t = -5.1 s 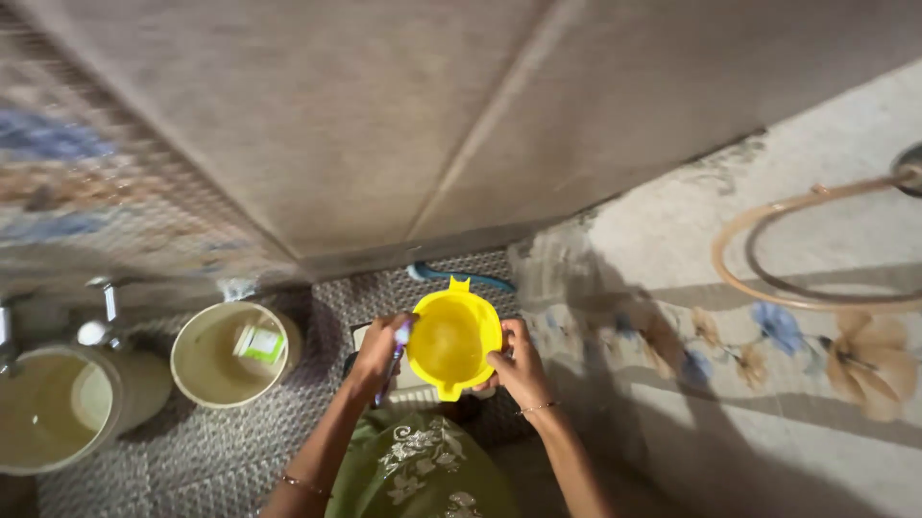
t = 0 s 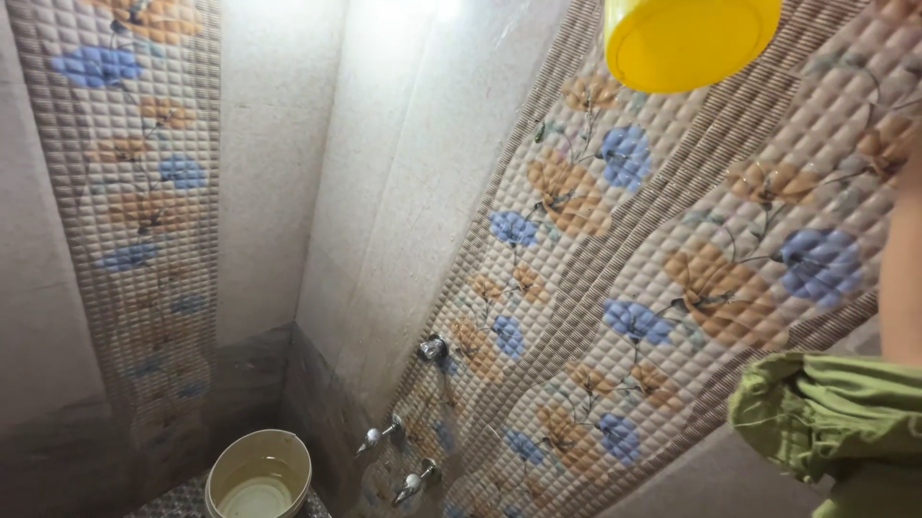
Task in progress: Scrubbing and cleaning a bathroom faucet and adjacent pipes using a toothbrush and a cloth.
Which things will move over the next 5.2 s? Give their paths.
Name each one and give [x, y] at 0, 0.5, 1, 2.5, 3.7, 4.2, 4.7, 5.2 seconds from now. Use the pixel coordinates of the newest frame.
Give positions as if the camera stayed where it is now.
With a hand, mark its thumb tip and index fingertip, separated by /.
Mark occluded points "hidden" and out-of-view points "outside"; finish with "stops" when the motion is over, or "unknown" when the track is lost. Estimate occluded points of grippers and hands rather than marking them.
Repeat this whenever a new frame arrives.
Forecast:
yellow plastic mug: [689, 37] [669, 327] outside [456, 513] outside outside hidden hidden
right hand: [718, 90]/[694, 80] [703, 281]/[688, 256] outside outside outside outside unknown

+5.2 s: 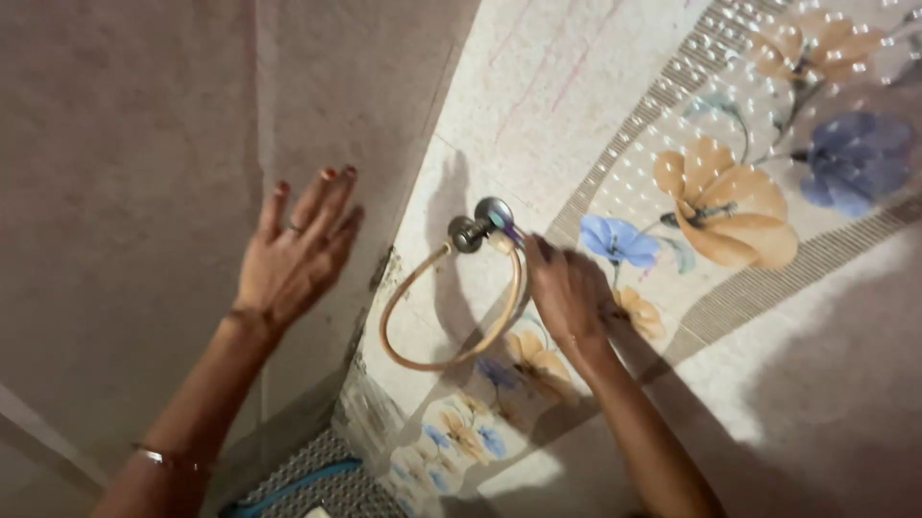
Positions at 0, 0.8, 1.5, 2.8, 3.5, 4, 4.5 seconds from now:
purple and teal toothbrush: [527, 245] [518, 252] [510, 251] [506, 217] [498, 201] [512, 234] [512, 269]
left hand: [344, 251]/[357, 219] [277, 176]/[287, 135] [278, 180]/[284, 145] [282, 187]/[290, 158] [289, 190]/[296, 159] [300, 192]/[305, 161] [300, 192]/[309, 159]
right hand: [538, 263]/[532, 236] [534, 281]/[526, 250] [514, 258]/[508, 253] [516, 222]/[515, 230] [504, 197]/[530, 204] [519, 247]/[519, 250] [512, 276]/[511, 271]

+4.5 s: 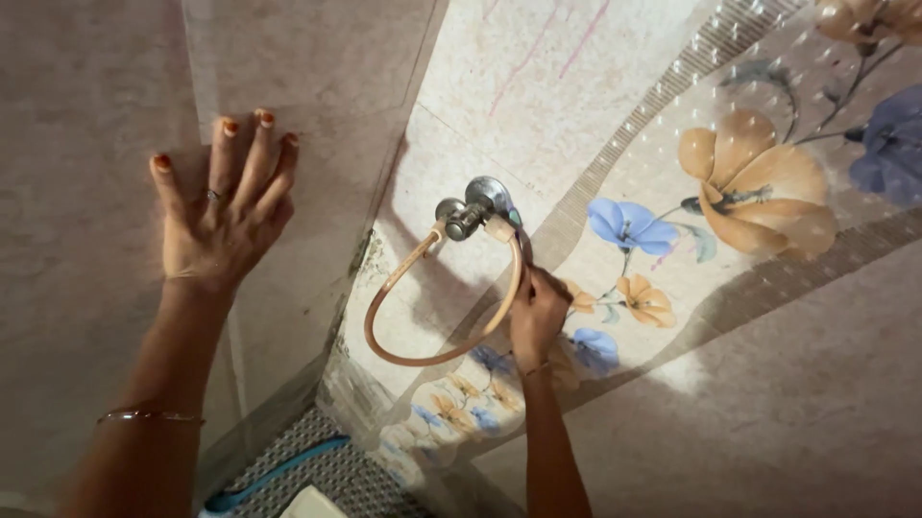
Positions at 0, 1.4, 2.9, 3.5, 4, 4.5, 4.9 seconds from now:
purple and teal toothbrush: [526, 253] [507, 177] [503, 241] [500, 237] [490, 253] [470, 255] [467, 242]
left hand: [269, 177]/[275, 135] [269, 190]/[275, 144] [285, 196]/[289, 159] [281, 209]/[300, 169] [408, 246]/[396, 204] [455, 243]/[461, 229] [460, 249]/[460, 234]
right hand: [526, 261]/[525, 255] [511, 183]/[544, 196] [507, 248]/[518, 282] [507, 253]/[520, 271] [494, 278]/[499, 271] [449, 272]/[457, 269] [440, 263]/[454, 260]

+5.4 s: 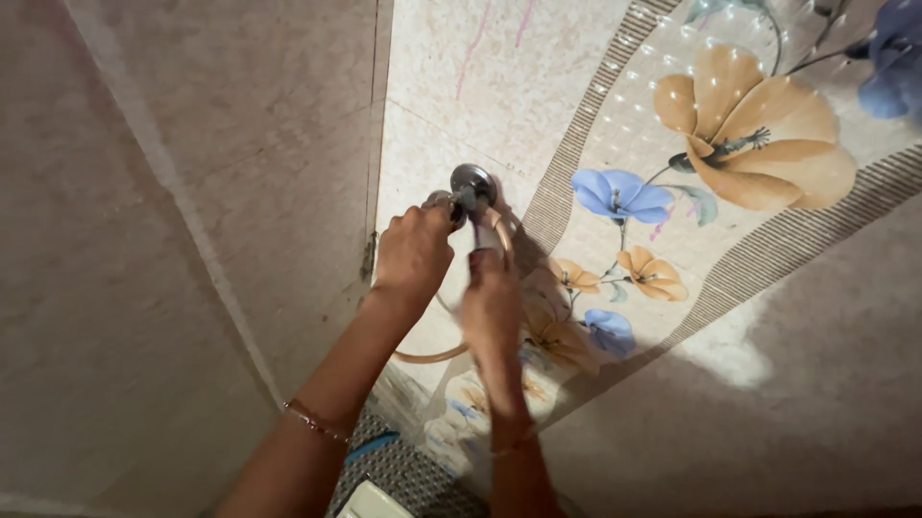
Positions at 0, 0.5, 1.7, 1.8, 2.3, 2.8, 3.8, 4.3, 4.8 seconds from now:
purple and teal toothbrush: [480, 239] [490, 236] [498, 228] [497, 235] [506, 248] [532, 233] [532, 232] [511, 263] [508, 252]
left hand: [436, 232]/[440, 227] [453, 221]/[444, 205] [446, 224]/[433, 203] stops
right hand: [478, 266]/[474, 257] [503, 271]/[500, 231] [515, 254]/[525, 254] [519, 260]/[525, 252] [528, 282]/[534, 269] [547, 257]/[546, 250] [542, 239]/[548, 256] [525, 303]/[529, 282] [523, 277]/[525, 267]

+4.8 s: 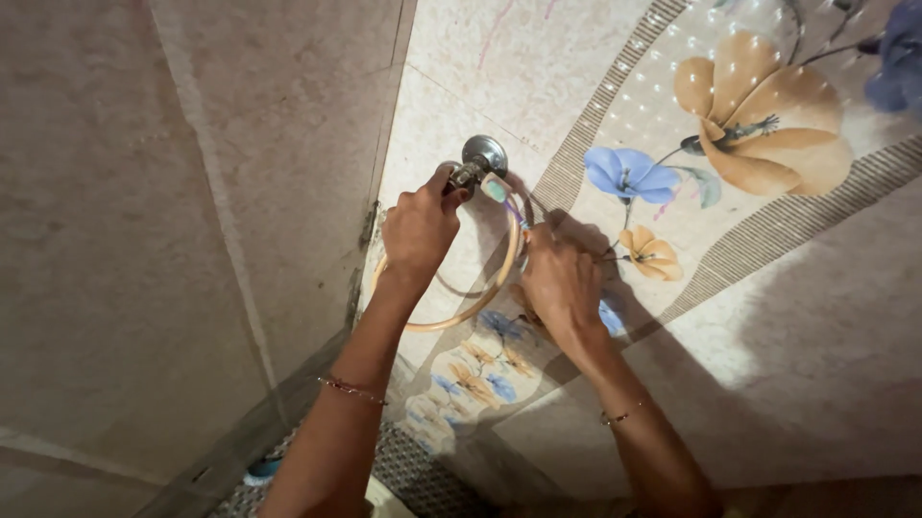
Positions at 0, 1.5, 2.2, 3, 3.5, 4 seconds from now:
purple and teal toothbrush: [521, 222] [392, 200] [421, 178] [425, 211] stops
left hand: [462, 191]/[452, 169] [423, 195]/[416, 190] [419, 190]/[414, 203] [432, 213]/[428, 210] [413, 212]/[410, 211] [411, 214]/[407, 217]
right hand: [535, 246]/[537, 237] [485, 189]/[493, 172] [484, 193]/[495, 169] [487, 189]/[492, 171] [485, 193]/[490, 169] [488, 196]/[493, 170]

